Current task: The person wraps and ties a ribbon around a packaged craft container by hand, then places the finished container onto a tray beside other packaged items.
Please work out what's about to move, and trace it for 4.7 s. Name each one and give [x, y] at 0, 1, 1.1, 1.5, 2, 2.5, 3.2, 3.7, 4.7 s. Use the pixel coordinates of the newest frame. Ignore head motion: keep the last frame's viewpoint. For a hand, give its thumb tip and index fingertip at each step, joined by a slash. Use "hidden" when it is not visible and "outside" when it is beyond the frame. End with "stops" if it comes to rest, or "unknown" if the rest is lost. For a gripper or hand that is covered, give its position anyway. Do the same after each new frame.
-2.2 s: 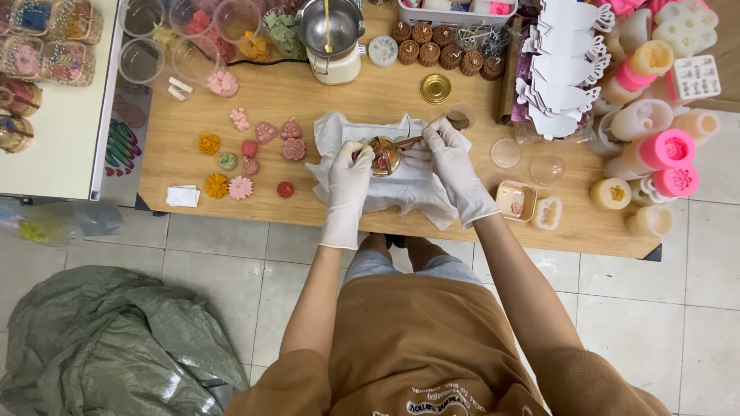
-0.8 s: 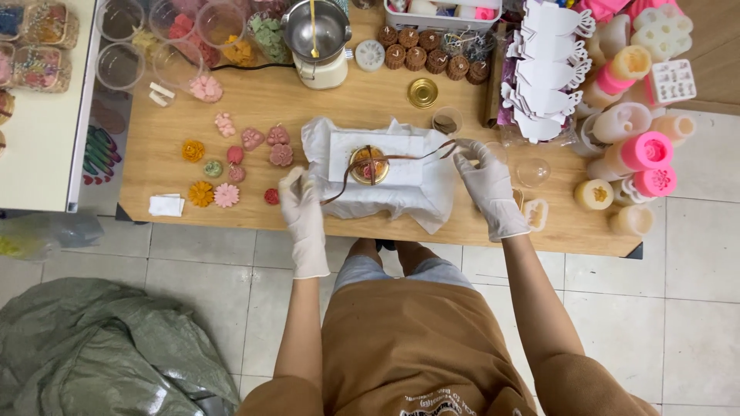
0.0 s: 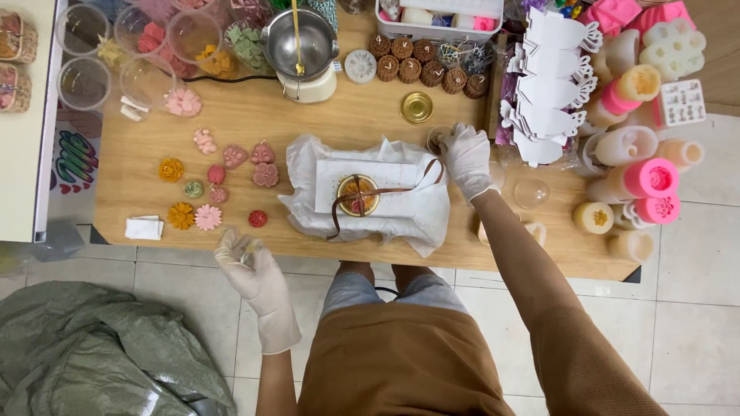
brown ribbon: [361, 193] [361, 193] [361, 193] [361, 193] [359, 190] [345, 194] [342, 209] [340, 214] [338, 218]
round kraft paper tag: [437, 141] [441, 157] [397, 218] [331, 296] [313, 283] [311, 280] [314, 236] [319, 247] [326, 246]
left hand: [261, 246]/[232, 231] [296, 250]/[285, 238] [330, 271]/[322, 248] [325, 295]/[318, 290] [305, 281]/[305, 273] [302, 280]/[304, 272] [313, 251]/[309, 236] [318, 255]/[311, 249] [315, 256]/[321, 241]
right hand: [440, 144]/[443, 141] [448, 164]/[451, 153] [414, 229]/[416, 209] [342, 301]/[341, 293] [328, 257]/[321, 248] [318, 261]/[307, 253] [312, 259]/[312, 250] [330, 254]/[331, 246] [328, 258]/[318, 261]

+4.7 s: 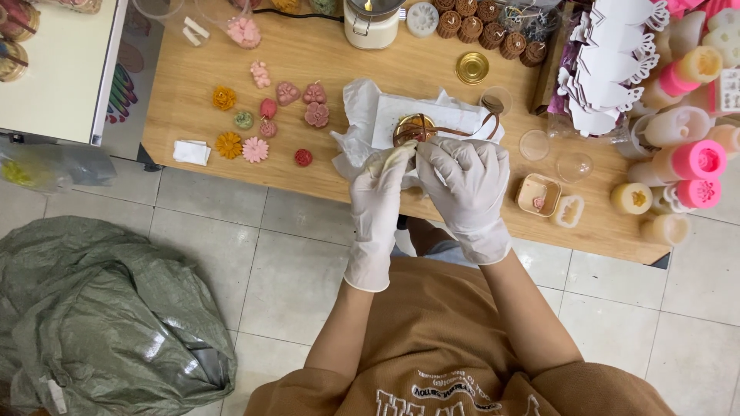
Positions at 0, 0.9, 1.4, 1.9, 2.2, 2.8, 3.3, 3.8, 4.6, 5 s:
brown ribbon: [422, 129] [422, 130] [422, 131] [421, 131] [422, 130] [421, 131] [419, 130] [418, 129] [423, 126] [391, 136]
round kraft paper tag: [413, 150] [400, 153] [406, 160] [408, 161] [410, 163] [414, 168] [415, 164] [418, 165] [401, 162] [410, 140]
left hand: [402, 158]/[407, 146] [392, 163]/[393, 135] [392, 165]/[403, 147] [395, 165]/[408, 148] [395, 170]/[407, 153] [402, 172]/[405, 162] [408, 170]/[405, 159] [409, 166]/[402, 160] [389, 161]/[388, 156] [336, 131]/[346, 128]
right hand: [424, 153]/[424, 145] [421, 158]/[422, 158] [418, 167]/[419, 159] [418, 167]/[418, 162] [420, 170]/[421, 161] [422, 171]/[421, 162] [419, 171]/[423, 160] [412, 185]/[421, 152] [396, 176]/[398, 145] [399, 156]/[399, 130]

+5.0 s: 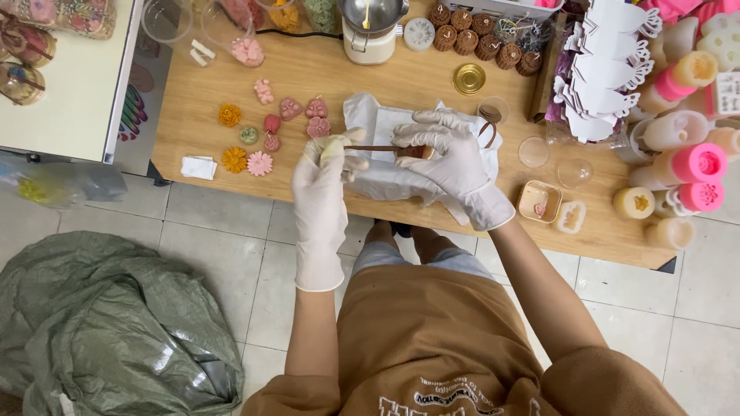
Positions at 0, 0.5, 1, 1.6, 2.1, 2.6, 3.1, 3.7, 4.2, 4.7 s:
brown ribbon: [391, 148] [400, 125] [426, 110] [421, 135] [414, 140] [417, 138] [430, 140] [429, 134] [423, 131] [422, 130]
round kraft paper tag: [410, 150] [418, 140] [421, 137] [405, 136] stops
left hand: [336, 145]/[346, 142] [348, 101]/[358, 98] [386, 62]/[391, 63] [304, 95]/[312, 96] [362, 136]/[378, 153] [374, 101]/[385, 101] [431, 121]/[423, 84] [426, 103]/[439, 105] [415, 117]/[416, 107] [410, 120]/[412, 117]
right hand: [399, 167]/[398, 142] [406, 149]/[411, 129] [404, 144]/[417, 130] [485, 119]/[480, 118] [486, 126]/[482, 154] [486, 119]/[486, 121] [460, 92]/[458, 86] [449, 129]/[445, 108] [445, 104]/[434, 100] [423, 118]/[419, 115]

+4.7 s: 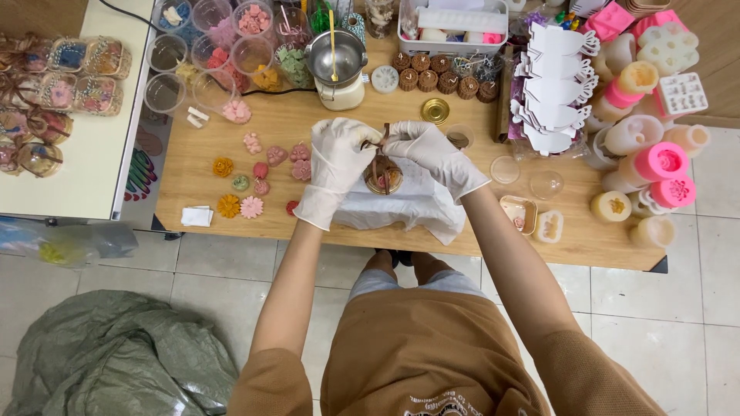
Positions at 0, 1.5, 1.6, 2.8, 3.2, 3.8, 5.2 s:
brown ribbon: [383, 154] [382, 165] [382, 165] [380, 171] [380, 171] [385, 170] [384, 148]
left hand: [374, 147]/[375, 144] [331, 190]/[335, 184] [330, 189]/[334, 183] [521, 283]/[493, 263] [520, 297]/[514, 292] [399, 187]/[349, 153] [361, 142]/[370, 135]
right hand: [388, 146]/[385, 144] [445, 144]/[449, 140] [446, 144]/[449, 140] [579, 148]/[556, 102] [580, 141]/[536, 105] [413, 170]/[405, 150] [401, 143]/[397, 139]

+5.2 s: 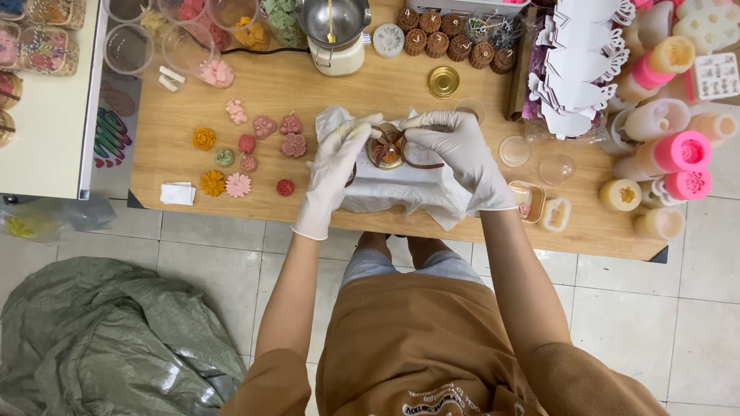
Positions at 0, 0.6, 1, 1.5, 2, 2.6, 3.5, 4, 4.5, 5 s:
left hand: [365, 132]/[375, 122] [390, 135]/[389, 123] [391, 140]/[389, 133] [387, 145]/[388, 136] [385, 138]/[382, 127] [382, 144]/[383, 134] [388, 147]/[384, 143] [376, 153]/[371, 144] [364, 151]/[359, 142] [382, 168]/[361, 136]
right hand: [411, 136]/[407, 130] [409, 128]/[403, 120] [403, 130]/[401, 125] [405, 123]/[394, 109] [400, 133]/[404, 133] [399, 149]/[398, 143] [395, 148]/[394, 137] [417, 146]/[418, 141] [427, 145]/[426, 142] [429, 144]/[429, 140]

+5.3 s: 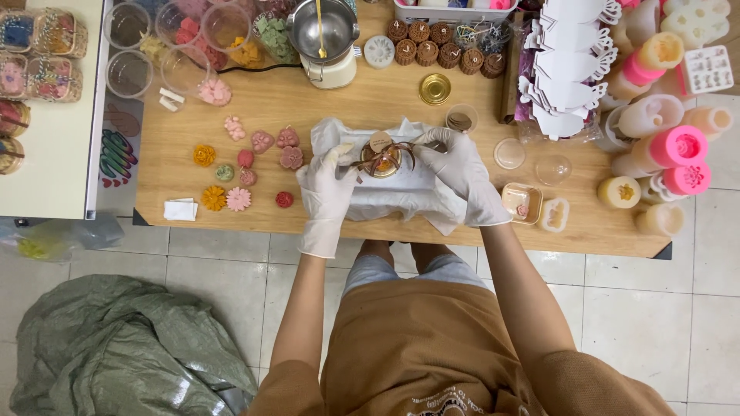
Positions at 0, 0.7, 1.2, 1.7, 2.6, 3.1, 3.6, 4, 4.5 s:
round gold candle tin: [380, 158] [380, 158] [380, 158] [380, 158] [380, 158] [379, 160] [375, 152] [311, 170] [31, 218]
brown ribbon: [380, 155] [382, 152] [391, 154] [388, 158] [384, 151] [389, 153] [381, 146] [341, 160] [116, 195]
round kraft paper tag: [380, 141] [380, 141] [380, 141] [380, 141] [380, 141] [386, 139] [376, 128] [327, 149] [71, 196]
left hand: [357, 169]/[347, 145] [375, 203]/[372, 193] [384, 151]/[374, 129] [382, 150]/[374, 132] [394, 189]/[361, 125] [399, 181]/[358, 129] [392, 171]/[346, 118] [364, 190]/[298, 137] [141, 196]/[65, 205]
right hand: [419, 151]/[419, 148] [414, 158]/[423, 148] [410, 184]/[419, 179] [394, 192]/[407, 190] [405, 211]/[426, 210] [435, 175]/[443, 171] [432, 149]/[423, 126] [335, 135]/[318, 136] [156, 147]/[143, 126]

